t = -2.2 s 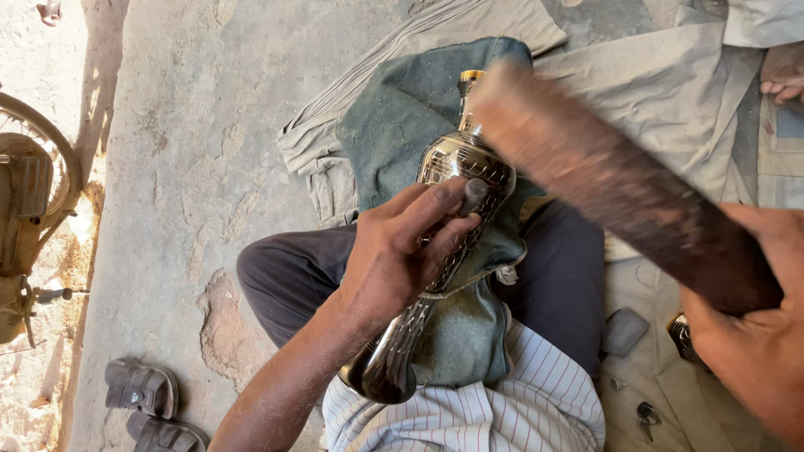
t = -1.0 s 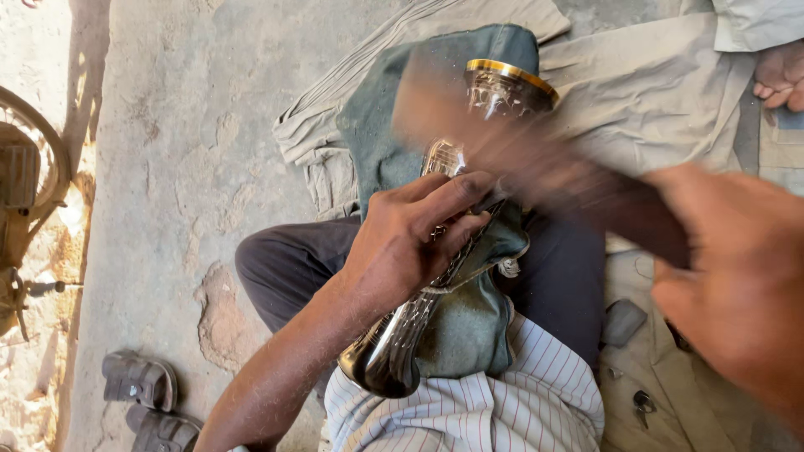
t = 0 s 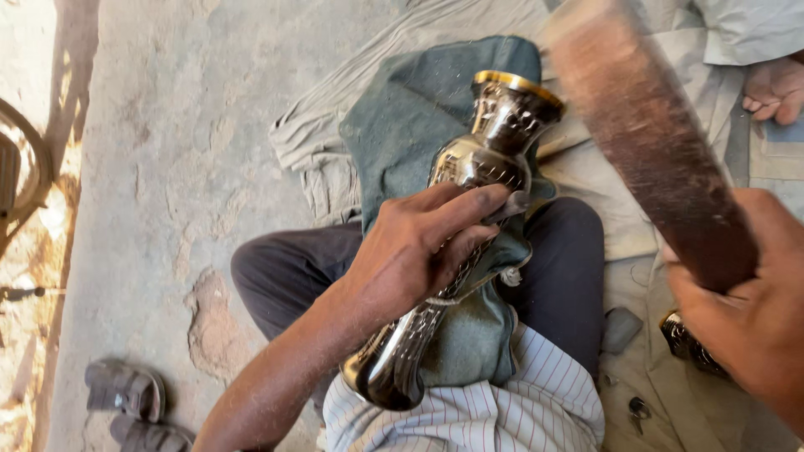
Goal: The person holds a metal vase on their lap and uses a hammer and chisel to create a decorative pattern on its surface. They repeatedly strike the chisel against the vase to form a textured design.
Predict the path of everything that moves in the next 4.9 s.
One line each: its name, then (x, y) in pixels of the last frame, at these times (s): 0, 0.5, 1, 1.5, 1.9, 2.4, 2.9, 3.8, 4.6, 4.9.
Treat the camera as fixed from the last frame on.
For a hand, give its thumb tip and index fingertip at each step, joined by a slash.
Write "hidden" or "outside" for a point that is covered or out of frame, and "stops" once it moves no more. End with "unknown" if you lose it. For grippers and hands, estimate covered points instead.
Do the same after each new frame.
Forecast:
wooden mallet stick: (653, 144) (597, 206) (709, 145) (669, 170) (753, 233) (606, 195) (763, 328) (664, 277) (771, 187) (706, 228)
small metal chisel: (505, 208) (499, 218) (509, 208) (510, 208) (503, 207) (496, 204) (505, 213) (452, 220) (512, 218) (515, 214)
left hand: (492, 232)/(503, 195) (493, 233)/(504, 194) (491, 231)/(506, 191) (492, 232)/(508, 189) (487, 232)/(499, 192) (493, 233)/(495, 197) (492, 234)/(504, 195) (458, 251)/(461, 222) (492, 244)/(509, 198) (495, 241)/(514, 192)
right hand: (684, 256)/(688, 214) (674, 250)/(697, 211) (670, 248)/(688, 203) (683, 256)/(681, 213) (680, 222)/(718, 212) (674, 283)/(682, 246) (753, 279)/(771, 283) (592, 341)/(614, 313) (769, 322)/(801, 315) (770, 311)/(801, 300)

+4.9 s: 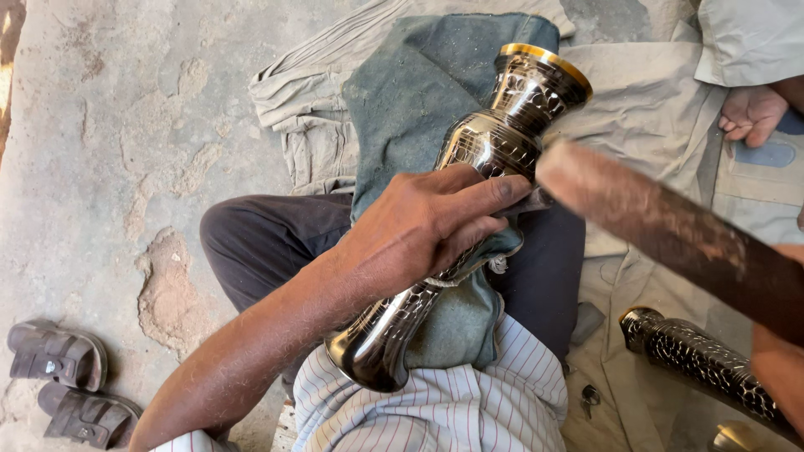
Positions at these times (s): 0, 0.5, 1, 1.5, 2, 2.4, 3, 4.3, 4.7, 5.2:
wooden mallet stick: (678, 236) (684, 237) (784, 324) (760, 218) (667, 251) (620, 268) (586, 290) (700, 300) outside outside
small metal chisel: (525, 202) (524, 208) (530, 214) (505, 185) (512, 184) (392, 227) (430, 278) (498, 226) (527, 243) (524, 246)
engraved metal vase with gold rim: (465, 213) (463, 213) (467, 213) (469, 212) (467, 212) (467, 214) (467, 214) (499, 213) (510, 213) (512, 212)
left hand: (502, 227)/(526, 179) (505, 234)/(532, 185) (505, 235)/(535, 192) (490, 216)/(503, 169) (494, 216)/(509, 167) (408, 255)/(414, 216) (423, 298)/(416, 277) (484, 262)/(504, 207) (499, 272)/(546, 224) (493, 274)/(543, 230)
right hand: (724, 316)/(752, 308) (707, 317)/(735, 304) (700, 304)/(728, 285) (679, 292)/(706, 267) (695, 292)/(721, 262) (584, 324)/(603, 304) (551, 309)/(566, 298) (603, 346)/(636, 310) (702, 351)/(738, 325) (746, 357)/(787, 360)

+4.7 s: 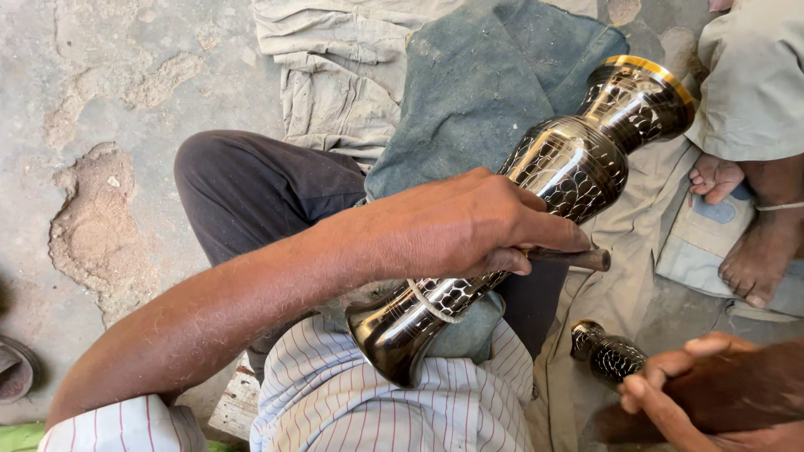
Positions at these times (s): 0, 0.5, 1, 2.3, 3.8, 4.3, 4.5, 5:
wooden mallet stick: (735, 392) (757, 381) (741, 425) (772, 409) (534, 308) (525, 313) stops
small metal chisel: (568, 257) (568, 260) (570, 263) (572, 253) hidden (543, 194) (534, 181) (552, 193)
engraved metal vase with gold rim: (528, 220) (525, 218) (525, 219) (529, 219) (487, 213) (459, 215) stops
left hand: (530, 280)/(593, 244) (527, 282)/(592, 249) (523, 281)/(586, 247) (525, 274)/(586, 244) (292, 181)/(296, 159) (529, 229)/(546, 187) (516, 227)/(533, 177) (529, 223)/(558, 181)
right hand: (651, 371)/(688, 355) (670, 378)/(699, 385) (702, 388)/(725, 391) (693, 364)/(714, 364) (517, 300)/(521, 296) (510, 302)/(512, 296) stops

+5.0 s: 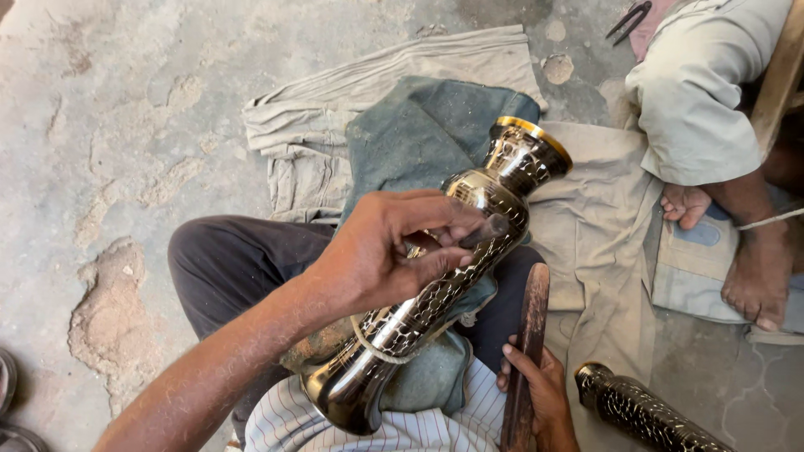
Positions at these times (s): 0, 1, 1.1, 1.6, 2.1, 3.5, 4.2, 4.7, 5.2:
wooden mallet stick: (525, 358) (737, 245) (669, 232) (732, 283) (711, 300) (753, 348) (709, 261) (751, 395) (594, 431)
small metal chisel: (481, 234) (518, 249) (519, 246) (522, 247) (524, 249) (510, 234) (517, 248) (512, 295) (399, 320)
engraved metal vase with gold rim: (445, 270) (474, 275) (472, 274) (474, 276) (476, 272) (478, 270) (477, 272) (479, 264) (456, 244)
left hand: (466, 263)/(483, 222) (490, 277)/(523, 232) (491, 273)/(522, 230) (494, 270)/(528, 227) (495, 273)/(531, 228) (493, 268)/(514, 219) (496, 275)/(525, 227) (488, 307)/(519, 276) (416, 346)/(419, 326)
right hand: (507, 350)/(510, 342) (673, 325)/(688, 287) (662, 316)/(676, 269) (663, 308)/(674, 281) (641, 297)/(676, 258) (689, 341)/(723, 330) (725, 339)/(747, 324) (679, 370)/(714, 359) (538, 418)/(567, 417)

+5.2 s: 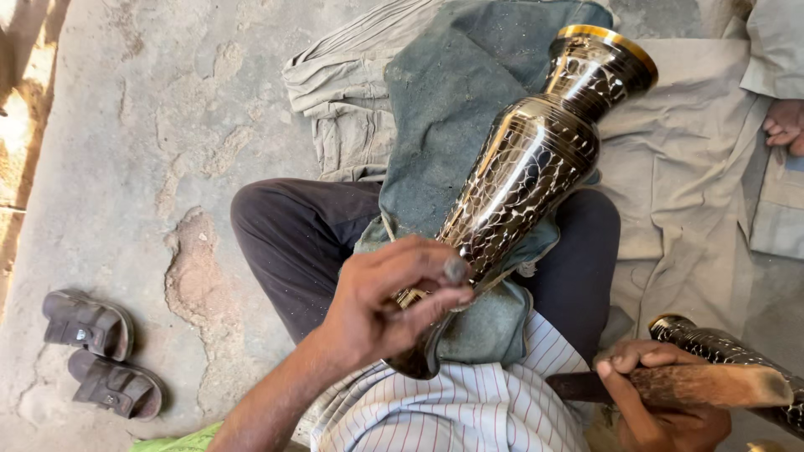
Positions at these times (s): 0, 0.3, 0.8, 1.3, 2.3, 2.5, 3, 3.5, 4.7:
wooden mallet stick: (672, 385) (641, 321) (709, 324) (608, 299) (729, 350) (614, 295) (714, 363) (726, 309) (735, 362)
small metal chisel: (452, 271) (517, 256) (525, 254) (516, 264) (522, 260) (522, 262) (526, 250) (525, 259) (523, 256)
left hand: (471, 297)/(474, 277) (502, 278)/(524, 244) (498, 269)/(525, 237) (481, 270)/(524, 237) (483, 270)/(532, 233) (482, 270)/(531, 234) (498, 266)/(531, 228) (493, 268)/(530, 234) (502, 270)/(534, 229)
right hand: (605, 371)/(640, 371) (567, 348)/(587, 334) (633, 343)/(664, 333) (641, 361)/(661, 323) (667, 328)/(704, 312) (648, 353)/(667, 316) (648, 347)/(686, 326) (642, 337)/(681, 315) (688, 332)/(712, 321)

